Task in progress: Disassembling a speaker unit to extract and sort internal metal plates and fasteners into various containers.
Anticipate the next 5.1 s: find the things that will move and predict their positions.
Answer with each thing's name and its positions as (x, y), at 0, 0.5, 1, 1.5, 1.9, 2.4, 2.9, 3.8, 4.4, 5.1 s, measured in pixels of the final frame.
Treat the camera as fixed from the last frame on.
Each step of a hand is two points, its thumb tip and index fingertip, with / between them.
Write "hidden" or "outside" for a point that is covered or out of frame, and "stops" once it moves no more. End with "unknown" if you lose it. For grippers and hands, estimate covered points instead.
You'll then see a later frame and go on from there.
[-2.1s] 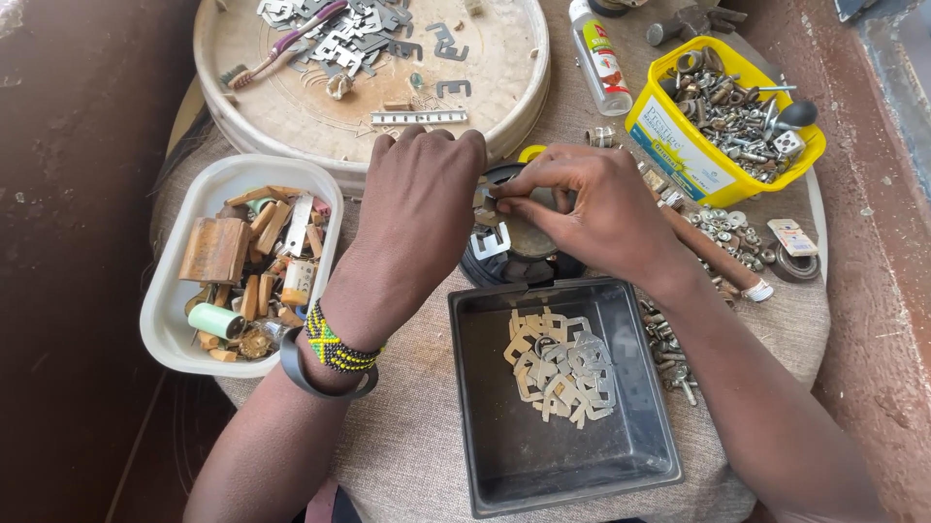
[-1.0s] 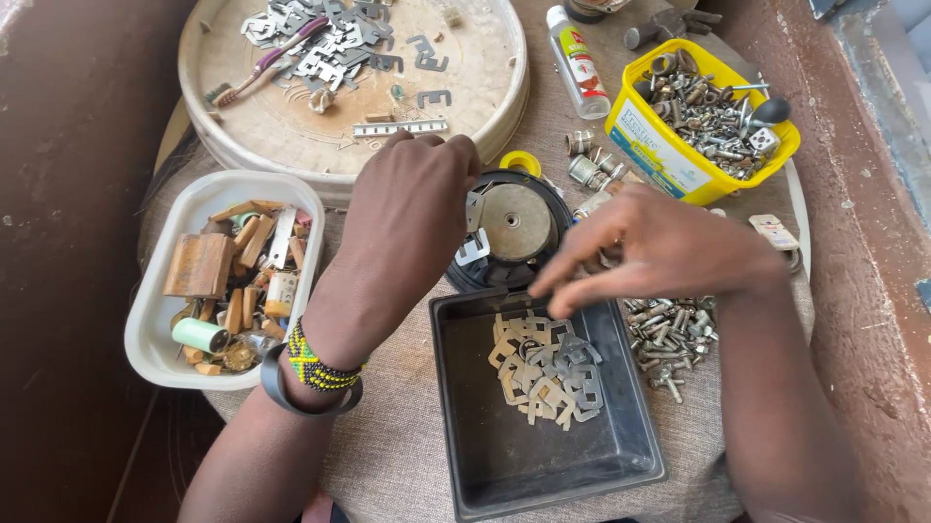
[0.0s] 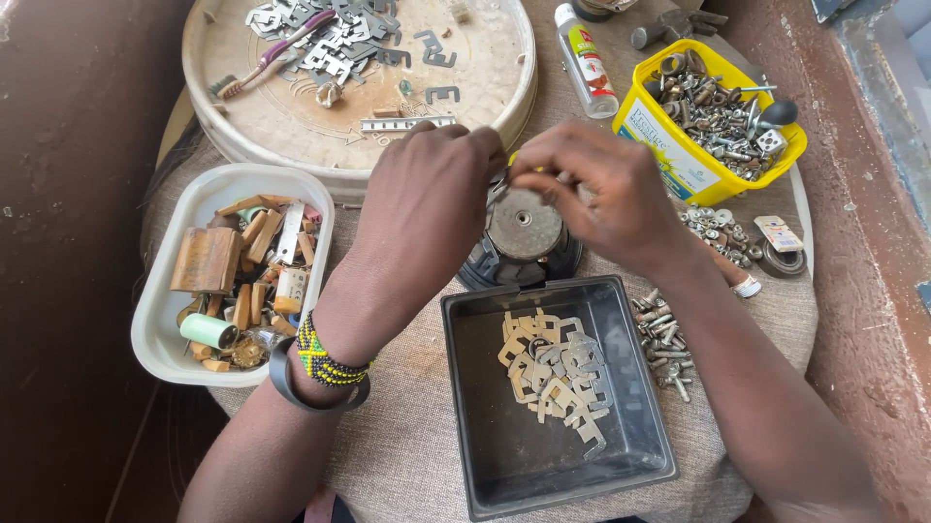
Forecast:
grey E-shaped metal plate: hidden hidden hidden (491, 181) (513, 144) (592, 359) hidden hidden hidden hidden
grey E-shaped metal plate: hidden hidden hidden hidden hidden hidden (499, 187) (578, 195) hidden hidden
left hand: (483, 166)/(488, 177) (614, 279)/(612, 293) (481, 165)/(473, 168) (476, 186)/(464, 193) (475, 190)/(457, 183) (442, 191)/(474, 188) (486, 185)/(481, 193) (480, 145)/(466, 153) (449, 223)/(460, 235) (405, 233)/(418, 267)
right hand: (514, 174)/(506, 176) (695, 71)/(660, 98) (517, 170)/(500, 164) (494, 170)/(485, 173) (520, 120)/(522, 131) (581, 281)/(562, 278) (517, 194)/(509, 175) (603, 197)/(583, 177) (530, 230)/(518, 217) (490, 245)/(475, 219)

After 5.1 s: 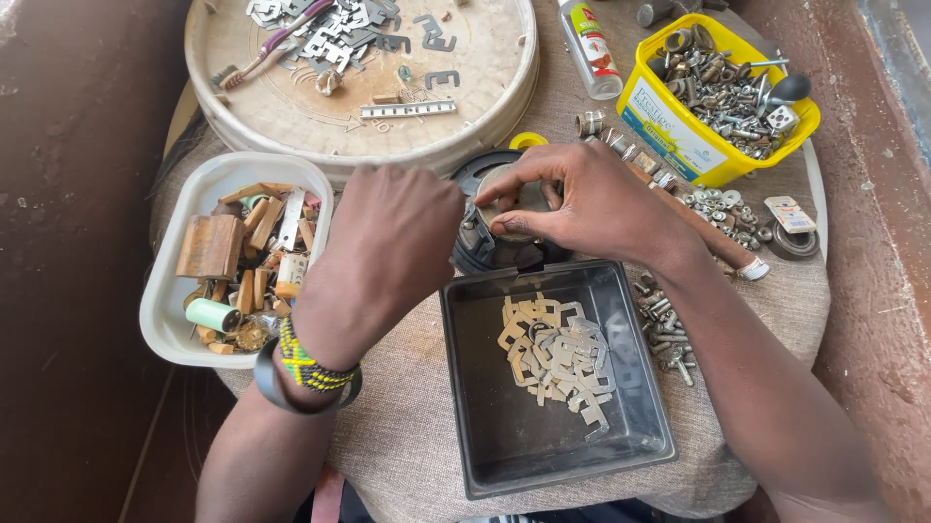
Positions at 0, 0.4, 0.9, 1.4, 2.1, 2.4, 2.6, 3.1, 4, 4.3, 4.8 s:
grey E-shaped metal plate: (480, 222) (534, 214) (589, 249) hidden hidden hidden hidden hidden hidden hidden hidden
grey E-shaped metal plate: hidden hidden hidden hidden hidden (578, 157) (545, 300) hidden hidden hidden hidden
grey E-shaped metal plate: hidden hidden hidden hidden hidden hidden hidden hidden (538, 129) (553, 290) hidden
left hand: (406, 217)/(419, 251) (486, 203)/(491, 200) (504, 211)/(504, 224) (474, 251)/(477, 256) (562, 214)/(567, 208) (568, 123)/(542, 125) (438, 171)/(458, 162) (471, 230)/(429, 225) (513, 135)/(490, 149) (454, 146)/(456, 152) (394, 198)/(406, 214)
right hand: (490, 229)/(475, 202) (528, 244)/(501, 200) (609, 265)/(584, 253) (554, 231)/(535, 218) (537, 211)/(522, 178) (577, 182)/(588, 220) (595, 296)/(548, 293) (514, 222)/(498, 186) (548, 144)/(546, 145) (577, 277)/(539, 251) (526, 267)/(506, 150)

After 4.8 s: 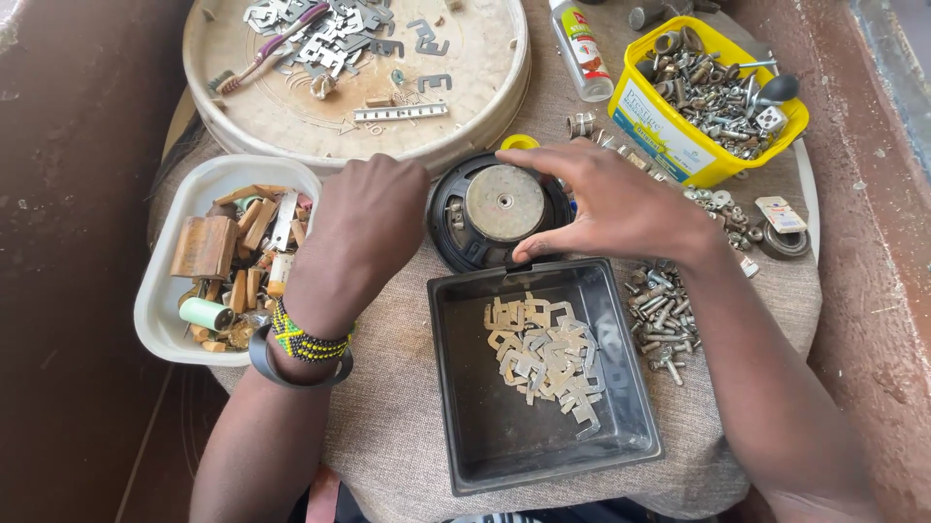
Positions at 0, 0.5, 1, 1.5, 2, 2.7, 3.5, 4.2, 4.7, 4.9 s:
black round speaker with magnet: (500, 212) (498, 210) (503, 200) (520, 201) (541, 180) outside outside outside outside outside
bunch of flat metal plates: (333, 39) (333, 39) (333, 39) (333, 39) (333, 39) (333, 39) (333, 39) outside outside (536, 12)
left hand: (387, 199)/(399, 215) (404, 190)/(401, 186) (416, 191)/(413, 191) (427, 165)/(424, 220) (511, 166)/(477, 137) outside outside (419, 63)/(398, 3) outside outside
right hand: (515, 266)/(496, 151) (512, 254)/(505, 154) (524, 243)/(514, 140) (522, 246)/(512, 149) (535, 219)/(536, 119) outside outside outside (600, 47)/(602, 22) (602, 89)/(588, 82)

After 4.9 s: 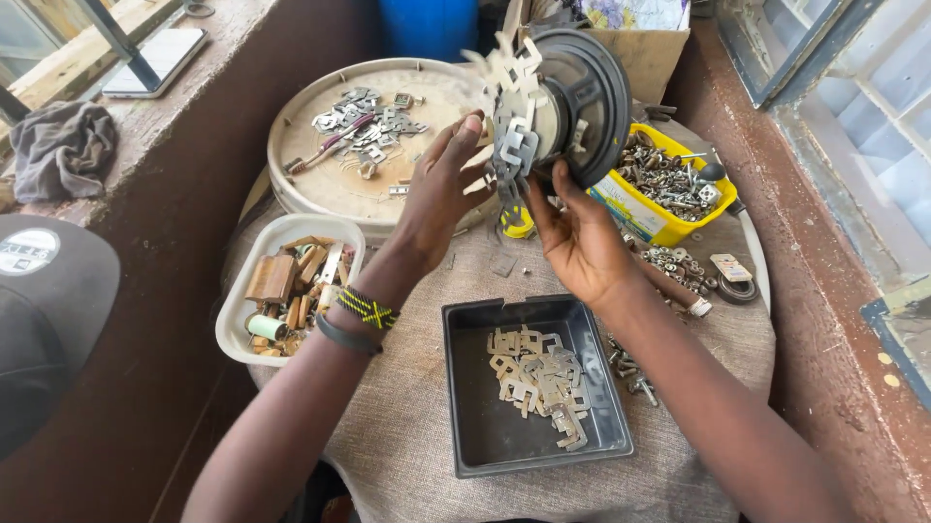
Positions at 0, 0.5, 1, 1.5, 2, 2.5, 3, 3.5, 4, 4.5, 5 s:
black round speaker with magnet: (567, 108) (504, 153) (492, 200) (480, 236) (489, 233) (486, 235) (486, 235) (491, 249) (494, 248) (508, 243) (508, 243)
bunch of flat metal plates: (512, 119) (494, 172) (469, 181) (466, 219) (474, 213) (486, 227) (488, 224) (493, 239) (494, 236) (504, 231) (504, 231)
left hand: (485, 113)/(485, 105) (471, 152)/(445, 137) (448, 166)/(444, 167) (441, 200)/(438, 198) (452, 193)/(447, 190) (475, 228)/(455, 213) (476, 233)/(455, 217) (480, 258)/(456, 243) (487, 251)/(461, 239) (480, 226)/(486, 209) (478, 229)/(496, 226)
right hand: (565, 166)/(558, 163) (530, 195)/(517, 201) (529, 261)/(535, 250) (557, 266)/(552, 263) (543, 253)/(529, 215) (525, 251)/(528, 207) (535, 236)/(521, 213) (542, 242)/(528, 237) (543, 234)/(531, 225) (511, 222)/(500, 221) (517, 203)/(516, 204)

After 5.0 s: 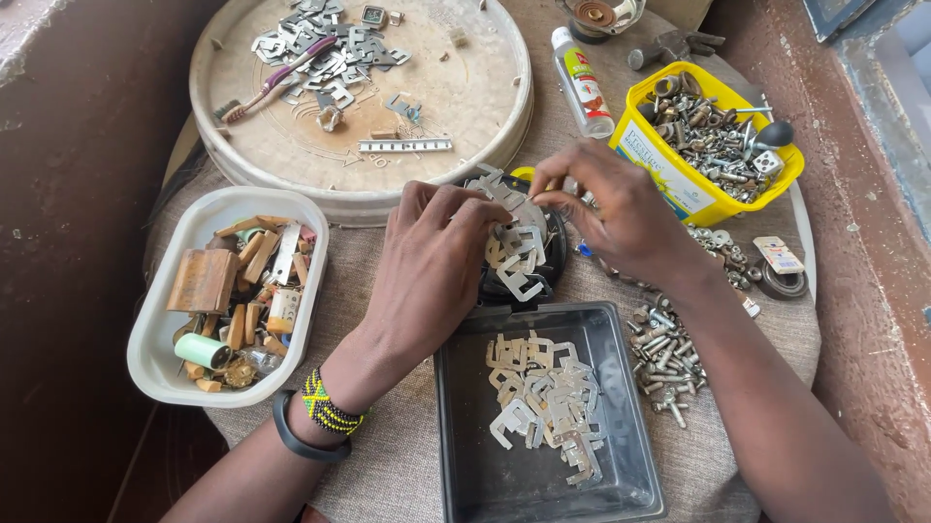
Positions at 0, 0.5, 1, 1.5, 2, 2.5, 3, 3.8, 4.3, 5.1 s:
grey E-shaped metal plate: hidden hidden hidden (531, 242) (530, 241) (538, 253) (477, 391) stops
grey E-shaped metal plate: hidden hidden hidden hidden hidden hidden hidden (582, 202) (590, 276) hidden
left hand: (479, 224)/(504, 219) (503, 233)/(511, 229) (525, 258)/(522, 231) (507, 200)/(514, 198) (506, 243)/(517, 227) (537, 252)/(541, 242) (503, 236)/(530, 226) (558, 253)/(550, 243) (500, 251)/(539, 247) (505, 247)/(537, 249)
right hand: (534, 188)/(530, 186) (558, 250)/(547, 250) (550, 242)/(543, 235) (555, 233)/(548, 210) (547, 234)/(540, 221) (553, 250)/(549, 237) (572, 231)/(563, 224) (602, 195)/(590, 192) (579, 260)/(564, 252) (538, 300)/(528, 277)

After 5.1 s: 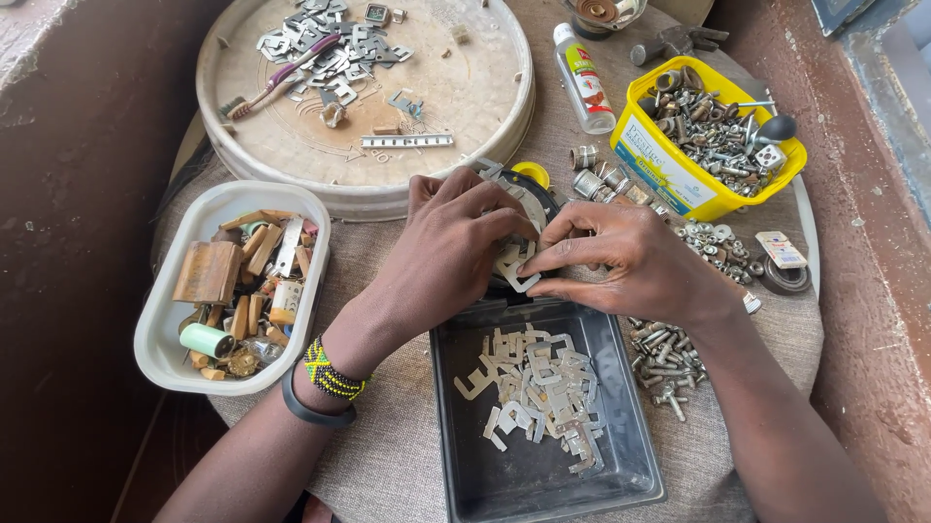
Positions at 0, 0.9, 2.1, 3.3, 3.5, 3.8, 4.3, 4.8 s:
grey E-shaped metal plate: (521, 275) (558, 323) hidden hidden hidden hidden hidden hidden
grey E-shaped metal plate: hidden hidden (521, 255) (592, 188) (573, 269) (538, 354) hidden hidden
grey E-shaped metal plate: hidden hidden hidden hidden hidden hidden (529, 252) (556, 219)
left hand: (502, 241)/(534, 243) (491, 240)/(534, 241) (492, 242)/(535, 246) (543, 253)/(544, 190) (542, 249)/(547, 202) (542, 246)/(546, 208) (546, 241)/(541, 224) (542, 241)/(542, 231)
right hand: (534, 293)/(524, 270) (578, 310)/(565, 303) (547, 241)/(533, 228) (613, 194)/(596, 190) (598, 276)/(592, 273) (571, 296)/(568, 293) (545, 258)/(543, 239) (573, 217)/(570, 210)

